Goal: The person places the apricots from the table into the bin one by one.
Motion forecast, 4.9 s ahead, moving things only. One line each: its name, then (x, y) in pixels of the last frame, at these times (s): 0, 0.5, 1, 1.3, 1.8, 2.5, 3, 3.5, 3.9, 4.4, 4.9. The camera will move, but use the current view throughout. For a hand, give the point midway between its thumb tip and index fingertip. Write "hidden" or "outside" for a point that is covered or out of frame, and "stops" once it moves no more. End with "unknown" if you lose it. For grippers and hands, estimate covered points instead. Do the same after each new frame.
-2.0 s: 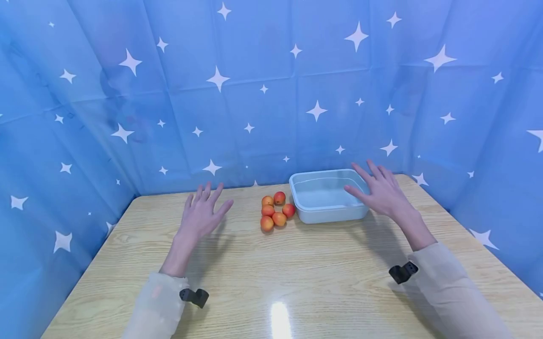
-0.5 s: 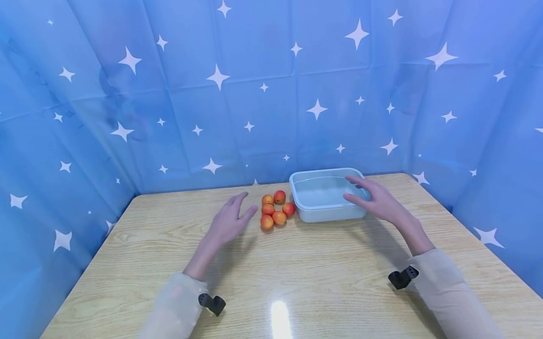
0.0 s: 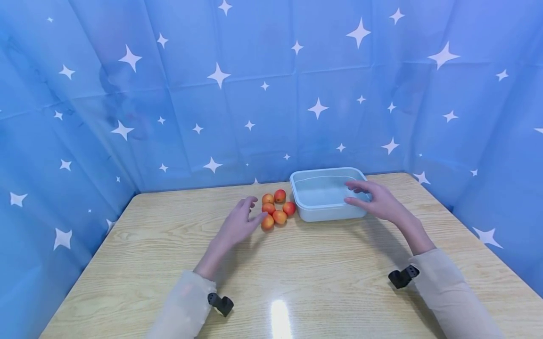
orange-red apricot: (267, 222) (267, 222) (267, 221) (268, 221) (265, 217) (266, 206) (272, 199) (285, 194) (295, 194) (305, 195) (308, 202)
left hand: (269, 208) (275, 216) (278, 219) (279, 219) (276, 216) (277, 205) (282, 197) (294, 194) (304, 194) (315, 194) (318, 193)
right hand: (353, 193) (352, 202) stops

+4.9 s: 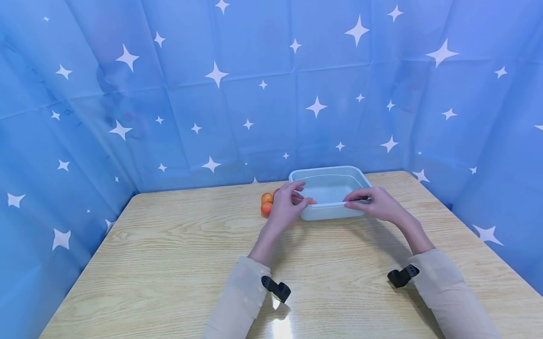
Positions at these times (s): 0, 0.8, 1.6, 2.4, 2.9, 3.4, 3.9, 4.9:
orange-red apricot: (277, 218) (277, 218) (277, 218) (277, 218) (278, 218) (278, 218) (277, 218) (285, 201)
left hand: (317, 192) (307, 192) (296, 200) (289, 206) (288, 212) (289, 218) (290, 219) (295, 200)

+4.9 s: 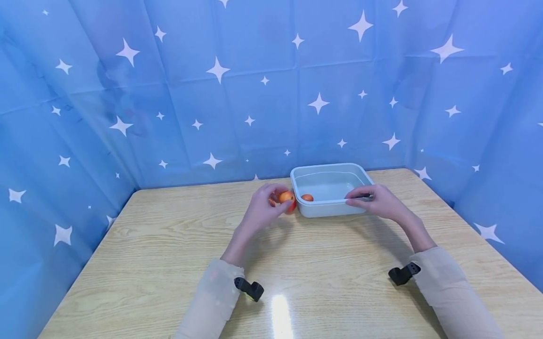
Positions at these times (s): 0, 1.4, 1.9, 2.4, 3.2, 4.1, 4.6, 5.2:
orange-red apricot: (287, 199) (304, 185) (311, 185) (316, 190) (304, 187) stops
left hand: (297, 197) (316, 185) (322, 185) (328, 191) (327, 190) (312, 183) (300, 181) (287, 184)

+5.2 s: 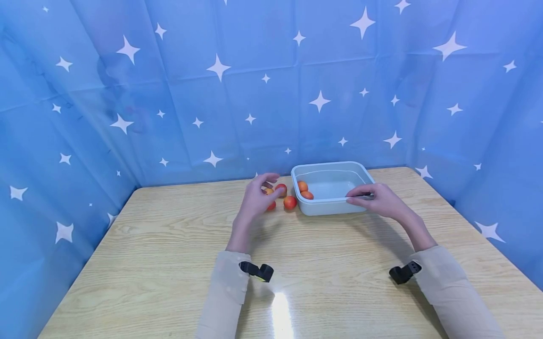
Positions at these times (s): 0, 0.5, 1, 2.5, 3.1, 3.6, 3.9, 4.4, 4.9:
orange-red apricot: (271, 205) (271, 205) (271, 205) (273, 202) (274, 191) (280, 184) (286, 181) (297, 179) (306, 180)
left hand: (288, 183) (282, 188) (279, 195) (280, 201) (281, 190) (287, 184) (293, 182) (303, 180) (314, 181)

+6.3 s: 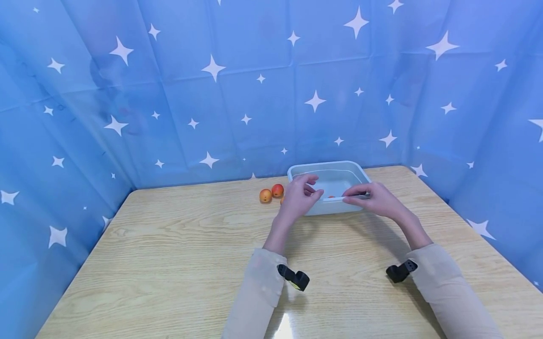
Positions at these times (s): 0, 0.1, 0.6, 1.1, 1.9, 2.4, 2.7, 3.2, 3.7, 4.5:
left hand: (329, 185) (328, 185) (326, 184) (318, 184) (299, 184) (296, 188) (296, 193) (300, 197) (298, 201) (295, 193)

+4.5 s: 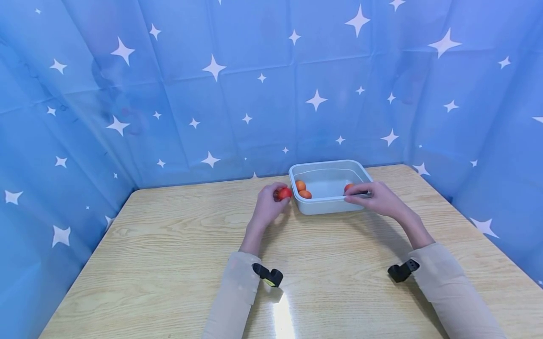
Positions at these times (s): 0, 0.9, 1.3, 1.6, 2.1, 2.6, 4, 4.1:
red apricot: (285, 194) (291, 182) (297, 180) (302, 180) (312, 183) (324, 184) (347, 188) (347, 188)
left hand: (296, 192) (301, 180) (307, 178) (313, 178) (322, 183) (333, 182) (320, 180) (317, 180)

